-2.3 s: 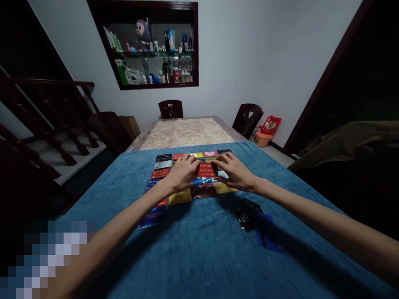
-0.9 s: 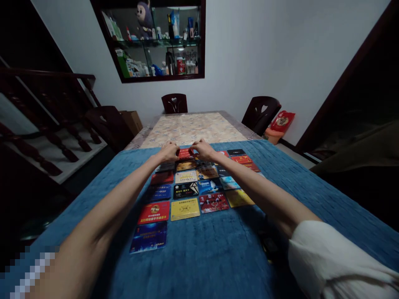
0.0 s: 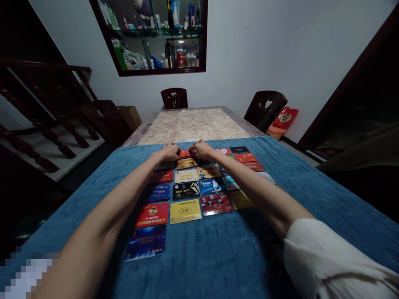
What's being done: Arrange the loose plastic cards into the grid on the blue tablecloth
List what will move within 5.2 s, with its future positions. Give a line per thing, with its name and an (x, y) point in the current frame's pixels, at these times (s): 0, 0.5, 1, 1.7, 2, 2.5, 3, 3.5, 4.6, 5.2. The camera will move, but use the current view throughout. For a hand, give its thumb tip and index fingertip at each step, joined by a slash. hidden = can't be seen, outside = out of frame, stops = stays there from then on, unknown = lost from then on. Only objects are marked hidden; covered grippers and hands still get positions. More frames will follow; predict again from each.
black card with a QR code: (278, 251) (278, 251) (278, 251) (278, 251) (278, 251) (278, 251) (277, 253) (271, 255) (264, 239) (255, 232)
left hand: (177, 158)/(179, 157) (176, 159)/(180, 157) (176, 158)/(183, 152) (201, 174)/(204, 177) (227, 194)/(229, 195) (291, 267)/(283, 249) (283, 274)/(271, 252) (275, 276)/(265, 255) (251, 249)/(251, 252) (235, 234)/(253, 227)
right hand: (195, 154)/(190, 154) (196, 156)/(191, 154) (200, 155)/(194, 151) (228, 171)/(226, 172) (250, 187)/(249, 188) (277, 215)/(273, 217) (276, 234)/(271, 234) (272, 253)/(262, 241) (285, 255)/(271, 241) (277, 239)/(260, 221)

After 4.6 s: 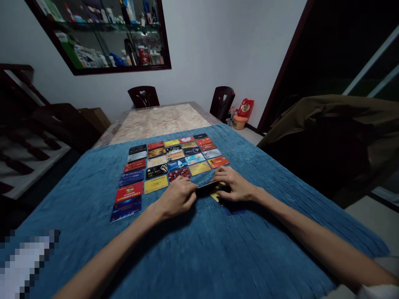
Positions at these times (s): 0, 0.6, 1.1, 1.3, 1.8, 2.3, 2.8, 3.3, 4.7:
black card with a QR code: (206, 188) (202, 186) (204, 187) (204, 187) (203, 185) (196, 186) (167, 192) (158, 200) (160, 199)
left hand: (195, 192)/(197, 196) (189, 189)/(200, 183) (193, 194)/(201, 181) (193, 195)/(201, 181) (194, 195)/(202, 178) (187, 194)/(189, 177) (159, 200)/(162, 182) (150, 209)/(151, 201) (152, 206)/(157, 205)
right hand: (217, 193)/(210, 188) (214, 186)/(204, 178) (213, 191)/(203, 179) (213, 192)/(204, 179) (213, 186)/(202, 175) (204, 191)/(194, 173) (177, 196)/(169, 180) (168, 205)/(164, 191) (167, 205)/(166, 195)

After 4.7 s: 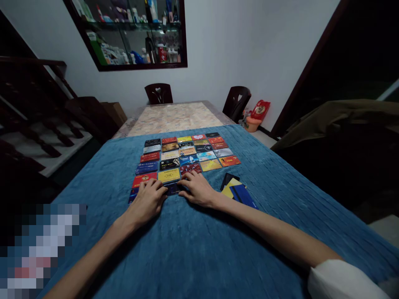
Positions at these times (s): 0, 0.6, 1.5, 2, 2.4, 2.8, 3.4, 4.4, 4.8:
blue card with a black stripe: (243, 197) (239, 203) (233, 212) (212, 217) (208, 217) (214, 218) (213, 204) (214, 193) (203, 198)
left hand: (165, 194)/(169, 194) (189, 203)/(193, 200) (217, 215)/(215, 211) (214, 224)/(206, 211) (208, 221)/(205, 210) (206, 220)/(201, 216) (200, 202)/(199, 213) (198, 202)/(201, 204) (189, 194)/(190, 194)
right hand: (178, 195)/(177, 186) (229, 186)/(216, 188) (239, 206)/(229, 204) (217, 216)/(212, 208) (210, 221)/(206, 207) (219, 220)/(208, 210) (220, 201)/(211, 200) (218, 185)/(212, 184) (199, 190)/(195, 187)

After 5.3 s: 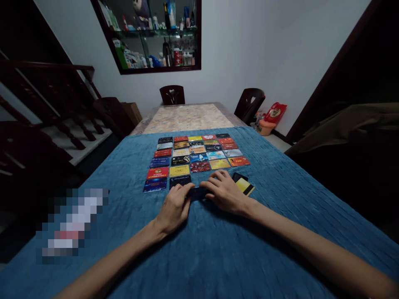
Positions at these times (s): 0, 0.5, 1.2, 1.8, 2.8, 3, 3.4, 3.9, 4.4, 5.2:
blue card with a black stripe: (198, 194) (197, 193) (181, 175) (159, 161) stops
left hand: (188, 196)/(196, 187) (186, 195)/(192, 186) (171, 184)/(175, 167) (152, 169)/(157, 157) (153, 168)/(157, 160) (153, 168)/(157, 161) (152, 168)/(155, 162) (150, 165)/(154, 161) (124, 176)/(129, 171) (125, 177)/(125, 165)
right hand: (204, 194)/(199, 186) (207, 198)/(198, 184) (190, 180)/(184, 166) (167, 166)/(167, 156) (165, 167)/(167, 160) (166, 167)/(166, 160) (167, 167)/(166, 161) (168, 167)/(166, 160) (178, 166)/(175, 160) (192, 169)/(190, 164)

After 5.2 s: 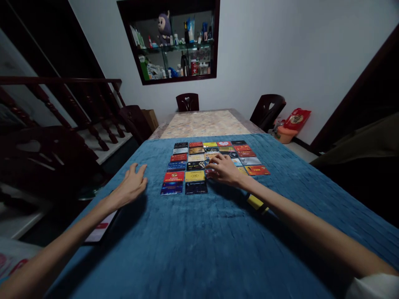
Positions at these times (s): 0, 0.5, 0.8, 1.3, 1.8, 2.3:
yellow card with a black stripe: (257, 203) (257, 203) (265, 200) (271, 202) (275, 203) (279, 202)
left hand: (146, 178)/(146, 166) (201, 173)/(203, 163) (231, 184)/(231, 176) (268, 215)/(256, 201) (267, 215)/(256, 203) (262, 209)/(255, 208)
right hand: (208, 174)/(206, 169) (241, 182)/(237, 179) (258, 187)/(251, 186) (264, 198)/(254, 190) (277, 205)/(257, 194) (275, 201)/(262, 199)

